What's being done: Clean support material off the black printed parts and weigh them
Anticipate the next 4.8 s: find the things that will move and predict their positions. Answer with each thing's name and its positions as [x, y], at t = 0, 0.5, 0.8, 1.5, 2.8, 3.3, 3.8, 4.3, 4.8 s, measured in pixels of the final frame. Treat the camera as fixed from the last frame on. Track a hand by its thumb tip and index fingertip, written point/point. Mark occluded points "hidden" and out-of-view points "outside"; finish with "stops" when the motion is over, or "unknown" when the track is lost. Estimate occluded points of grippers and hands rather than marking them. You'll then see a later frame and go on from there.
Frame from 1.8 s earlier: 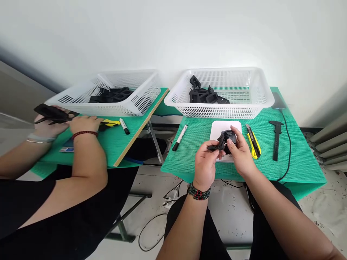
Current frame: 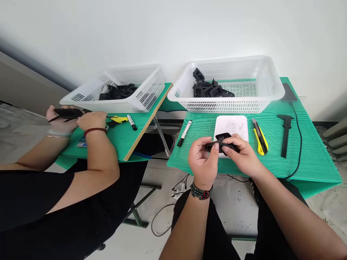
black 3D-printed block part: [224, 140] [225, 140] [228, 151] stops
black sanding cloth: [220, 147] [215, 146] [215, 143] [226, 138] [227, 137] [225, 136] [224, 137] [223, 138] [222, 139]
left hand: [217, 143]/[212, 140] [199, 138]/[192, 134] [197, 136]/[193, 133] [223, 139]/[225, 138] [222, 138]/[226, 135] [221, 140]/[225, 134] [223, 144]/[226, 136] [225, 145]/[225, 134] [228, 145]/[224, 135]
right hand: [222, 148]/[220, 145] [220, 153]/[227, 150] [229, 142]/[232, 143] [233, 135]/[239, 135] [232, 139]/[229, 136] [233, 134]/[228, 132] [233, 137]/[230, 131] [231, 140]/[232, 131] [232, 136]/[229, 132]

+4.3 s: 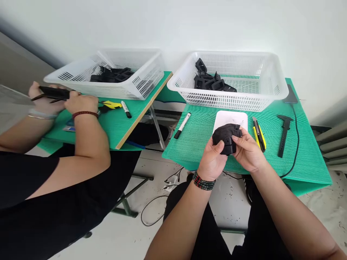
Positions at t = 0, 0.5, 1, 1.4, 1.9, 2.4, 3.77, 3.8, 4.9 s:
black 3D-printed block part: [229, 146] [229, 145] [225, 145] [224, 143] [226, 143] [224, 151] [233, 148] [233, 148] [226, 144]
black sanding cloth: [224, 133] [223, 134] [218, 133] [219, 133] [220, 134] [222, 142] [228, 132] [228, 132] [219, 128]
left hand: [226, 140]/[226, 130] [228, 140]/[224, 130] [227, 139]/[224, 128] [213, 130]/[220, 126] [218, 132]/[222, 127] [211, 129]/[222, 136] [226, 134]/[230, 133] [226, 135]/[230, 132] [216, 131]/[222, 132]
right hand: [232, 136]/[234, 128] [233, 132]/[230, 128] [231, 137]/[227, 135] [233, 137]/[228, 136] [234, 133]/[231, 132] [228, 137]/[229, 146] [234, 128]/[228, 131] [235, 128]/[229, 131] [231, 131]/[227, 134]

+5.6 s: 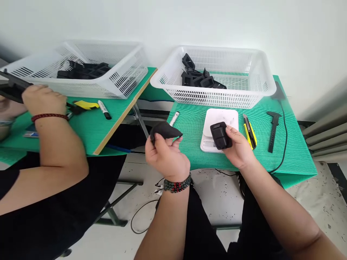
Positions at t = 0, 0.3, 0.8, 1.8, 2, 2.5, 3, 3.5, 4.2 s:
black 3D-printed block part: [220, 136] [222, 131] [214, 131] [214, 143] [217, 145] [211, 148] [225, 150] [212, 148] [210, 149]
black sanding cloth: [165, 131] [212, 131] [207, 128] [213, 135] [216, 135] [211, 137] [221, 140] [210, 136] [208, 136]
left hand: [163, 133]/[166, 131] [232, 145]/[220, 126] [209, 135]/[212, 130] [204, 132]/[200, 124] [209, 132]/[215, 135] [204, 131]/[211, 131] [215, 138]/[222, 135] [202, 131]/[211, 130] [197, 130]/[210, 132]
right hand: [224, 128]/[222, 127] [227, 128]/[226, 124] [221, 133]/[220, 125] [218, 131]/[218, 127] [221, 129]/[219, 130] [220, 132]/[214, 134] [226, 128]/[221, 135] [217, 138]/[215, 134] [214, 140]/[211, 134]

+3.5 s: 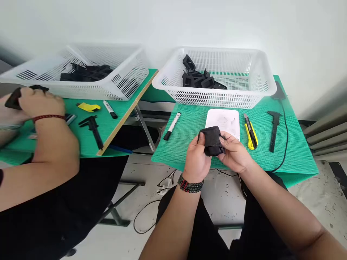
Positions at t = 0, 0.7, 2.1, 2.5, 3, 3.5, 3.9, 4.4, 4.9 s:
black 3D-printed block part: [213, 148] [211, 149] [226, 208] [221, 204] [229, 208] [232, 209] [233, 218] [235, 224] [229, 220]
black sanding cloth: [211, 136] [209, 136] [226, 196] [221, 194] [226, 197] [229, 198] [230, 204] [234, 209] [228, 205]
left hand: [203, 132]/[212, 130] [198, 130]/[211, 132] [225, 191]/[224, 192] [219, 189]/[219, 189] [228, 202]/[228, 194] [236, 208]/[232, 200] [229, 213]/[229, 201] [228, 211]/[232, 203] [221, 200]/[226, 198]
right hand: [218, 138]/[216, 134] [215, 140]/[212, 134] [230, 197]/[227, 200] [228, 198]/[224, 203] [230, 199]/[230, 200] [235, 194]/[226, 196] [234, 203]/[232, 206] [240, 215]/[234, 211] [233, 210]/[231, 210]

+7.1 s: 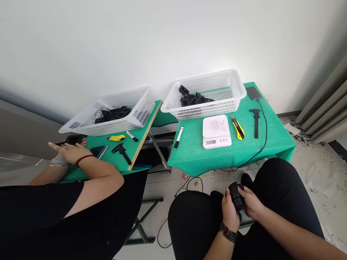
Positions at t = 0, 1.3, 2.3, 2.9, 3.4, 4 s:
black 3D-printed block part: [238, 202] [237, 210] [248, 193] [250, 191] [250, 191] [256, 199]
black sanding cloth: [234, 190] [237, 194] [216, 183] [244, 204] [240, 199] [249, 203]
left hand: [228, 185]/[234, 187] [224, 189]/[233, 189] [212, 186]/[214, 190] [253, 205]/[249, 198] [249, 197]/[236, 185] [260, 204]/[253, 196]
right hand: [236, 187]/[236, 190] [243, 205]/[239, 197] [254, 196]/[247, 187] [252, 187]/[248, 190] [258, 192]/[250, 195] [266, 196]/[249, 186]

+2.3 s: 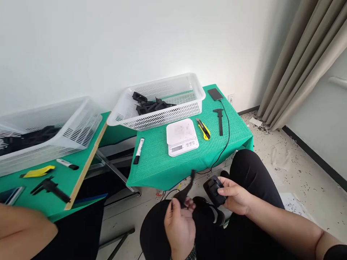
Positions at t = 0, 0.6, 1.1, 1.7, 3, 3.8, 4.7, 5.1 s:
black 3D-printed block part: [214, 191] [217, 188] [216, 189] [223, 194] [242, 177] [230, 195] [219, 199] [214, 201]
black sanding cloth: [184, 191] [212, 202] [211, 199] [219, 199] [215, 205] hidden hidden [205, 194]
left hand: [177, 196]/[184, 199] [220, 201]/[218, 195] [218, 194]/[207, 186] [227, 198]/[223, 192] [219, 198]/[220, 195] [230, 197]/[233, 178] [229, 202]/[226, 181] [203, 188]/[202, 173]
right hand: [218, 192]/[214, 185] [218, 184]/[217, 188] [222, 186]/[218, 192] [227, 188]/[215, 184] [240, 167]/[235, 164] [227, 179]/[225, 185] [228, 177]/[220, 188] [214, 212]/[203, 204]

